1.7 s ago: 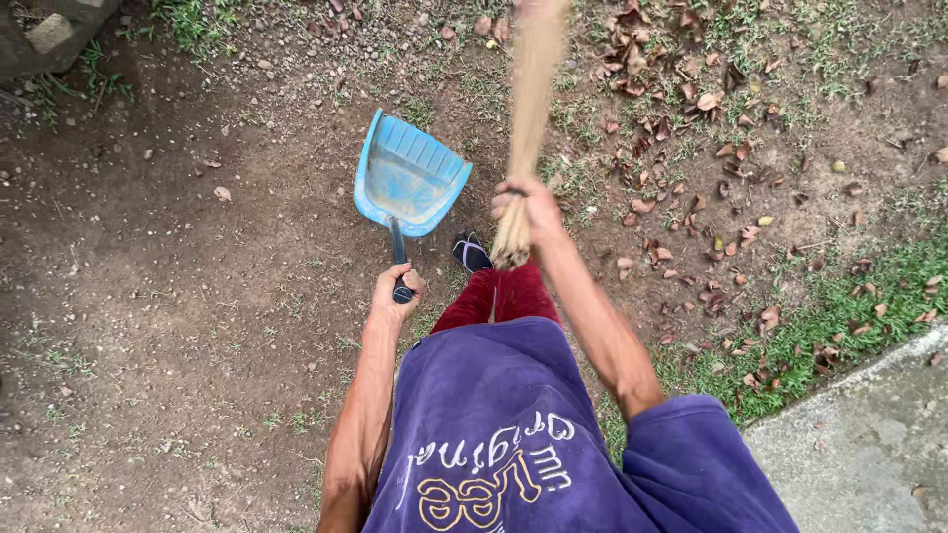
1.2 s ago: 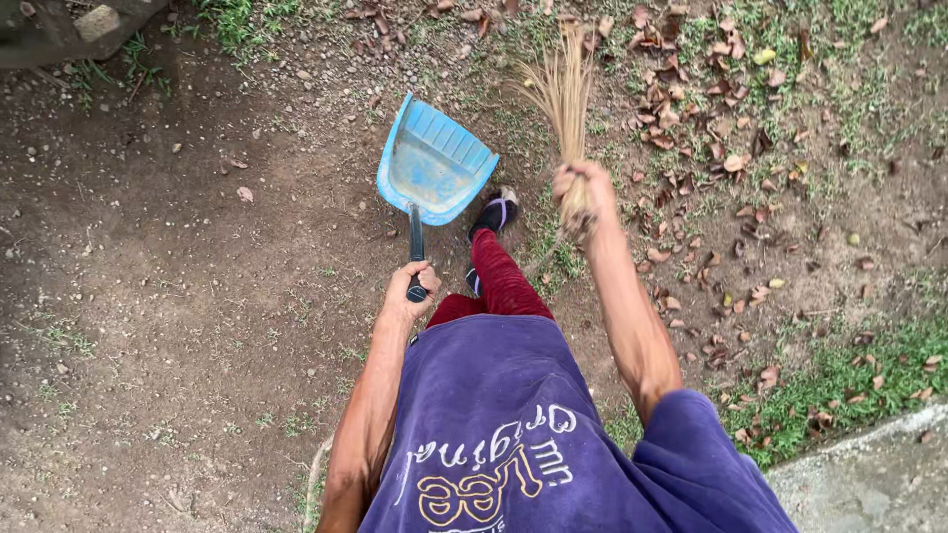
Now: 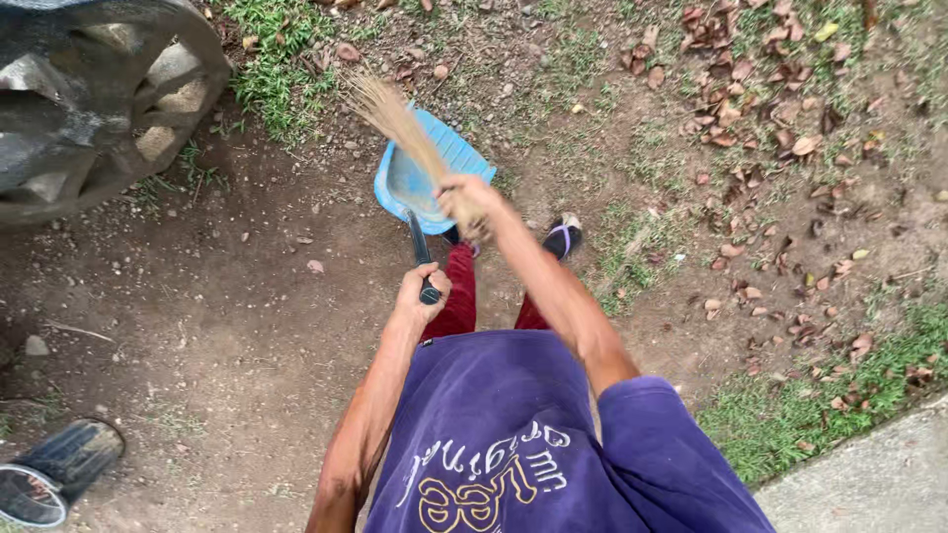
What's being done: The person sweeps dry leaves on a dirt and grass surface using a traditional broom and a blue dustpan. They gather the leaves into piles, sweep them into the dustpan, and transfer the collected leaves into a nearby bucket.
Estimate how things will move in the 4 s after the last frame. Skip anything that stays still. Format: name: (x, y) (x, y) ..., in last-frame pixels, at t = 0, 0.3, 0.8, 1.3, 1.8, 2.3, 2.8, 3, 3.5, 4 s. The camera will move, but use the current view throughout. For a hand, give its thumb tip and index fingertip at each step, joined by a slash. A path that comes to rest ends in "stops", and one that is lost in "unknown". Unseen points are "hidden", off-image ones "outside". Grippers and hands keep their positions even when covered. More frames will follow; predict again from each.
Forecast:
blue dustpan: (430, 178) (407, 174) (379, 169) (361, 152) (313, 111) (298, 44) outside outside outside outside
straw stick broom: (422, 152) (596, 94) (361, 85) (314, 84) (308, 31) outside outside outside outside outside
left hand: (439, 254)/(433, 266) (413, 249)/(410, 257) (394, 247)/(389, 257) (371, 228)/(366, 240) (340, 192)/(336, 204) (320, 132)/(315, 145) (316, 55)/(308, 69) (309, 24)/(302, 39) (282, 4)/(267, 11) outside
right hand: (437, 174)/(430, 187) (546, 148)/(548, 149) (364, 111)/(364, 123) (336, 110)/(333, 125) (304, 93)/(304, 108) outside outside outside outside outside

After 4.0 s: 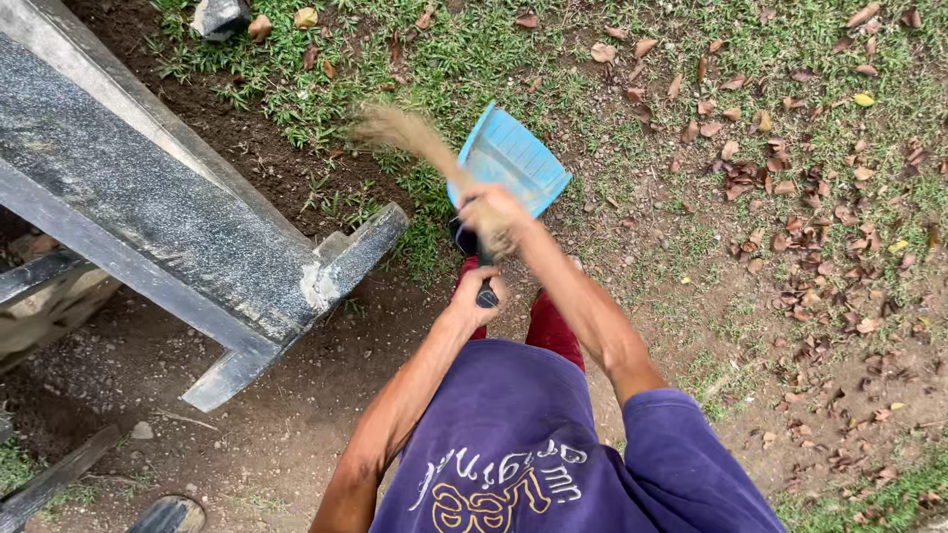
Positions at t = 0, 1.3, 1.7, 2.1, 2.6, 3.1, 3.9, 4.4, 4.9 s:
blue dustpan: (508, 170) (457, 131) (448, 136) (482, 167) (540, 185) (579, 195) (669, 233) (730, 238) (745, 287)
straw stick broom: (437, 160) (312, 66) (548, 35) (477, 80) (524, 115) (753, 169) (731, 192) (783, 243) (879, 327)
left hand: (504, 257)/(494, 269) (453, 246)/(449, 253) (454, 242)/(447, 252) (476, 250)/(466, 258) (511, 261)/(506, 267) (549, 267)/(539, 275) (627, 287)/(619, 293) (667, 291)/(660, 295) (680, 304)/(672, 306)
right hand: (452, 184)/(449, 198) (319, 91)/(312, 104) (499, 75)/(503, 68) (475, 132)/(470, 131) (528, 178)/(519, 169) (691, 208)/(707, 185) (716, 257)/(700, 251) (746, 309)/(735, 288) (838, 359)/(831, 338)

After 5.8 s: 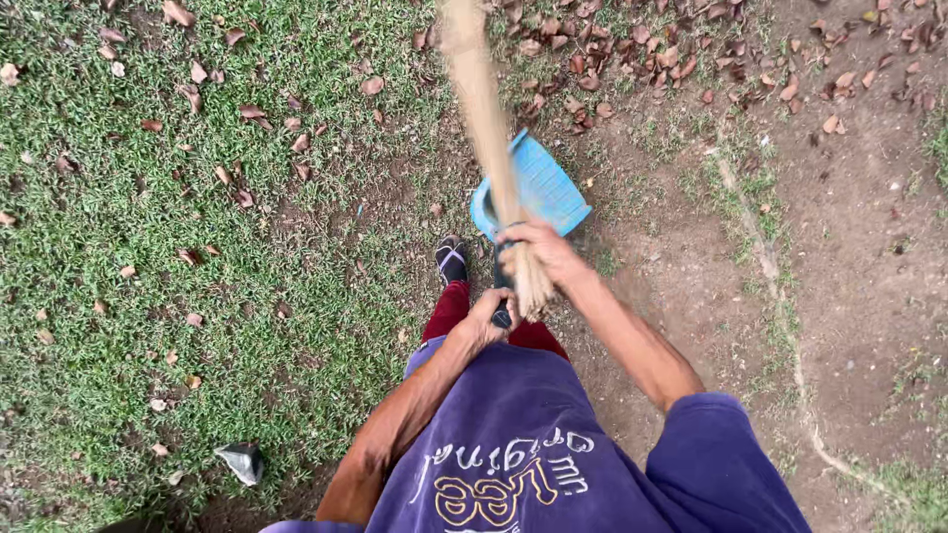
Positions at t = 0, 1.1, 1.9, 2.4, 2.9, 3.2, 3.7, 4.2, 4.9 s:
blue dustpan: (532, 192) (605, 155) (668, 216) (692, 235) (699, 224) (706, 218) (741, 230) (788, 214) (855, 186)
straw stick broom: (493, 151) (649, 90) (712, 182) (678, 233) (593, 278) (696, 192) (708, 195) (722, 233) (836, 172)
left hand: (522, 283)/(517, 288) (635, 257)/(630, 270) (675, 301)/(671, 308) (687, 318)/(686, 326) (691, 319)/(698, 326) (696, 324)/(696, 332) (728, 326)/(723, 330) (764, 307)/(760, 313) (816, 280)/(812, 285)
right hand: (502, 225)/(500, 209) (638, 127)/(634, 134) (703, 237)/(693, 230) (692, 252)/(682, 262) (609, 293)/(616, 302) (695, 228)/(684, 236) (718, 229)/(705, 222) (759, 240)/(740, 241) (859, 190)/(839, 194)

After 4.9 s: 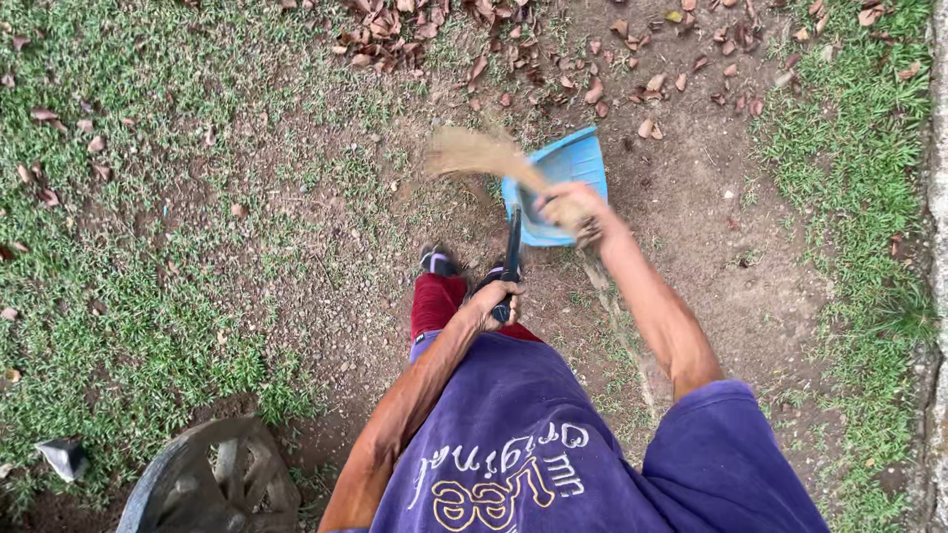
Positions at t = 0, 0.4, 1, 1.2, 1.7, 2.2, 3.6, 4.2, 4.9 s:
blue dustpan: (557, 187) (565, 165) (555, 108) (552, 102) (556, 89) (608, 102) (705, 94) (724, 143) (797, 171)
straw stick broom: (518, 172) (428, 105) (473, 23) (361, 96) (457, 11) outside (650, 90) (703, 105) (714, 155)
left hand: (528, 285)/(522, 290) (532, 254)/(526, 261) (523, 215)/(518, 218) (520, 205)/(516, 209) (528, 199)/(522, 203) (574, 210)/(568, 214) (686, 213)/(690, 222) (703, 264)/(702, 270) (777, 274)/(778, 280)
right hand: (540, 190)/(531, 195) (475, 185)/(466, 164) (485, 91)/(486, 86) (383, 134)/(381, 132) (456, 68)/(459, 50) (561, 55)/(555, 48) (676, 146)/(660, 134) (710, 161)/(697, 148) (756, 209)/(736, 196)

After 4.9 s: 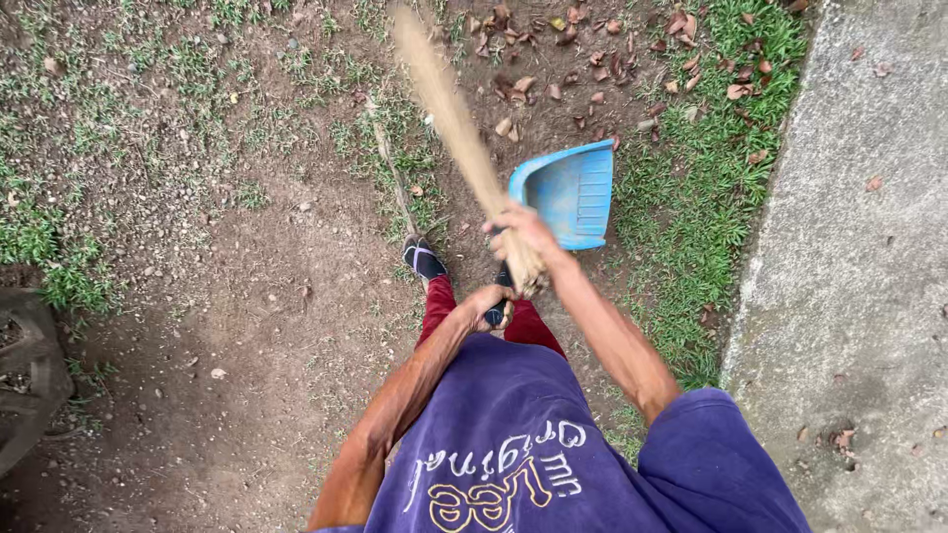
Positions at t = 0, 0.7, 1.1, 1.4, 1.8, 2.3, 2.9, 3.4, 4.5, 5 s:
blue dustpan: (561, 198) (595, 177) (607, 202) (621, 207) (619, 235) (660, 249) (696, 232) (678, 159) outside outside
straw stick broom: (467, 151) (478, 200) (589, 143) (517, 219) (639, 159) (594, 251) (774, 209) (790, 194) (817, 109) (792, 59)
left hand: (520, 290)/(517, 295) (566, 284)/(563, 290) (584, 301)/(579, 307) (588, 306)/(589, 312) (594, 326)/(589, 329) (605, 347)/(599, 352) (654, 325)/(647, 333) (637, 239)/(631, 248) outside outside
right hand: (490, 216)/(485, 200) (520, 238)/(511, 231) (594, 176)/(588, 173) (564, 257)/(555, 252) (630, 199)/(625, 188) (610, 257)/(597, 266) (758, 261)/(753, 251) (750, 220)/(753, 218) (769, 135)/(773, 129) (759, 112)/(770, 99)

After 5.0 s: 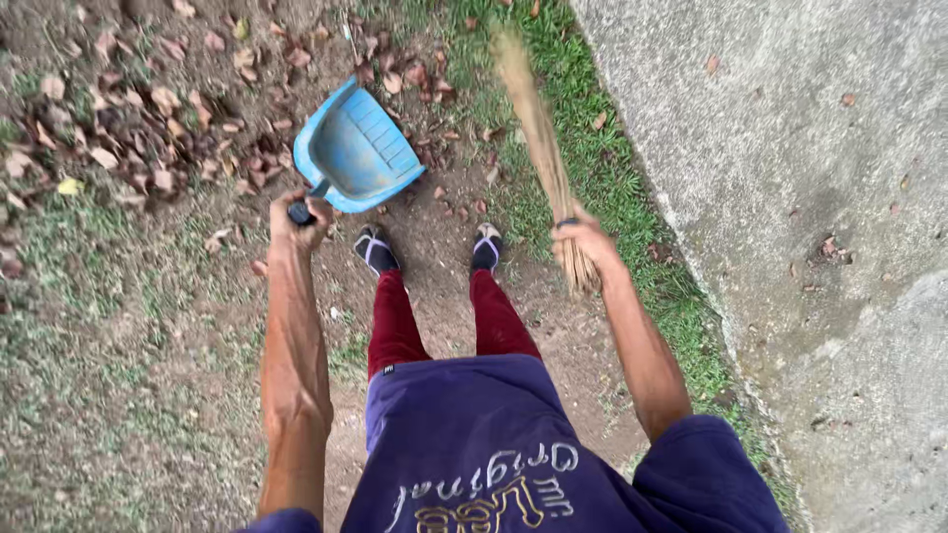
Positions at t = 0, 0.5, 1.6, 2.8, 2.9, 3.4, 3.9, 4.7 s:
blue dustpan: (354, 151) (299, 120) (282, 121) (289, 155) (287, 167) (250, 210) (169, 208) (14, 208)
straw stick broom: (547, 160) (458, 122) (408, 98) (432, 194) (460, 210) (320, 289) (358, 287) (187, 219)
bunch of dry brown leaves: (415, 86) (415, 86) (415, 86) (326, 114) (324, 118) (293, 155) (266, 165) (172, 168)
left hand: (301, 179)/(312, 184) (267, 183)/(280, 183) (266, 171)/(285, 170) (251, 191)/(261, 190) (240, 204)/(246, 202) (222, 220)/(226, 212) (124, 235)/(141, 236) outside
right hand: (552, 228)/(555, 193) (468, 195)/(468, 147) (398, 145)/(411, 101) (429, 294)/(442, 262) (436, 292)/(453, 268) (335, 397)/(363, 336) (318, 340)/(338, 323) (168, 298)/(198, 263)

